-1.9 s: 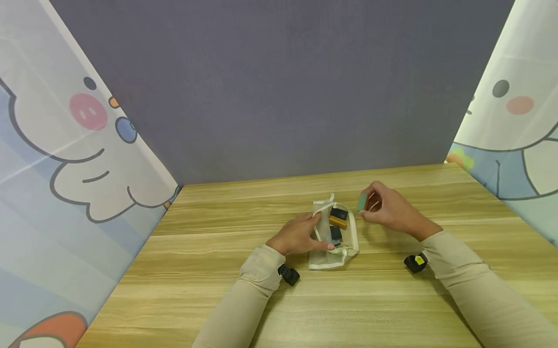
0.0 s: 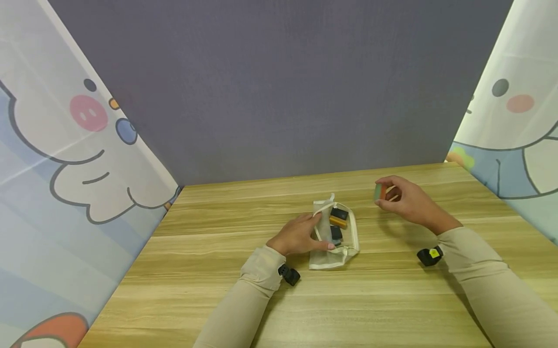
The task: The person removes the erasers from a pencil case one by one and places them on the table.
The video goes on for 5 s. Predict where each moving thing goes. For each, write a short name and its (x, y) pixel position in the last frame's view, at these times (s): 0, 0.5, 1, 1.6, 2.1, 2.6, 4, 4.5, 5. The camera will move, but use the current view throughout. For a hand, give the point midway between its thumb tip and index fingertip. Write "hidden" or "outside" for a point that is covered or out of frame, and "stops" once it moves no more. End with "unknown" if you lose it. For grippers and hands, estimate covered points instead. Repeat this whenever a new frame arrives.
green and orange eraser: (380, 192) (383, 191) (384, 191) (389, 188) (393, 189) (398, 190) (414, 196) (415, 202) (413, 206)
right hand: (380, 193) (383, 191) (385, 191) (391, 188) (394, 188) (400, 190) (418, 195) (418, 205) (418, 210)

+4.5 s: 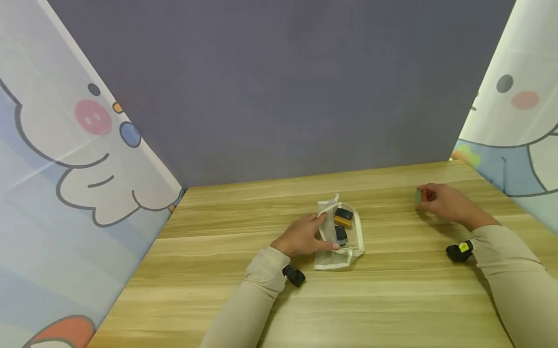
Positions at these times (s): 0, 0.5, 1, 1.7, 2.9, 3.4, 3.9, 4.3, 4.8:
right hand: (423, 200) (422, 205) (423, 205) (423, 203) (421, 191) (405, 191) (388, 195) (379, 201) (365, 209)

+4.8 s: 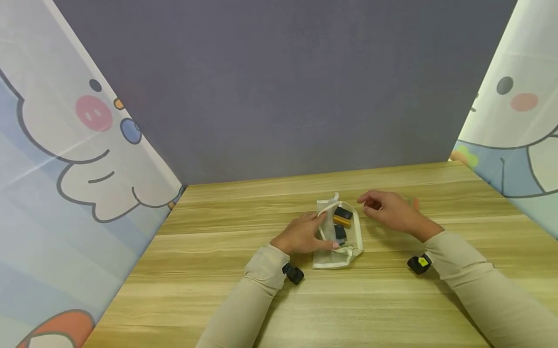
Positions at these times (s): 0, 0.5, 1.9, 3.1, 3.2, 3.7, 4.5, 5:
yellow-orange and gray eraser: (342, 220) (342, 220) (347, 226) (348, 226) (348, 227) (349, 227) (351, 226) (353, 225)
right hand: (364, 208) (356, 216) (351, 226) (350, 230) stops

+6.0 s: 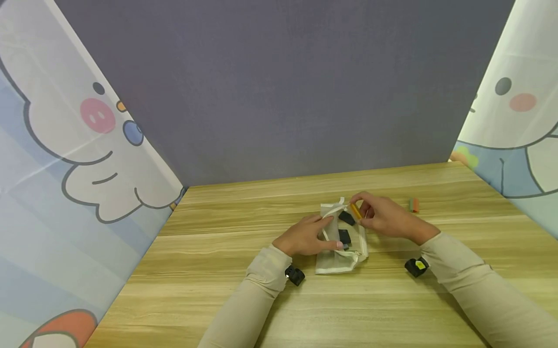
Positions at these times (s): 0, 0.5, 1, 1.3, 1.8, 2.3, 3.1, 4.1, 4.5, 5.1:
yellow-orange and gray eraser: (356, 211) (361, 204) (371, 198) (375, 195) (385, 192) (390, 194) (393, 205) (396, 207) stops
right hand: (358, 214) (364, 207) (375, 200) (380, 196) (389, 193) (394, 195) (398, 205) (403, 203) (398, 200) (381, 203)

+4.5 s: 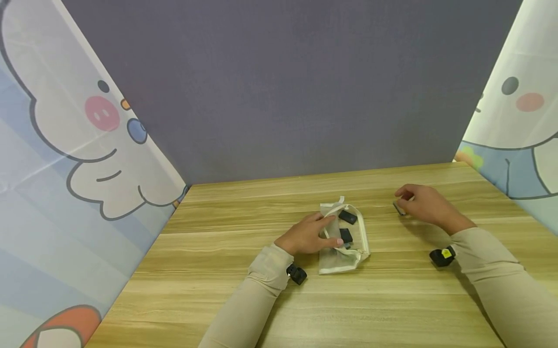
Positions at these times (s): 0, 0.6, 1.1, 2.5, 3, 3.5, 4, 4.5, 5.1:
right hand: (401, 200) (384, 203) (368, 215) (347, 237) stops

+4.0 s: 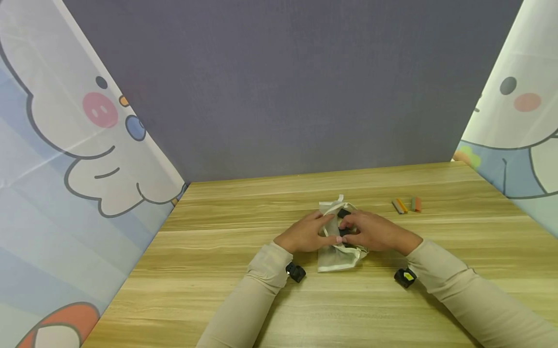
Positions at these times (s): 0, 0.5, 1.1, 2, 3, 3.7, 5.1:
black eraser: (346, 232) (346, 232) (347, 230) (353, 219) (360, 208) (367, 202) (387, 195)
right hand: (342, 239) (343, 238) (344, 236) (350, 224) (359, 214) (366, 206) (383, 199)

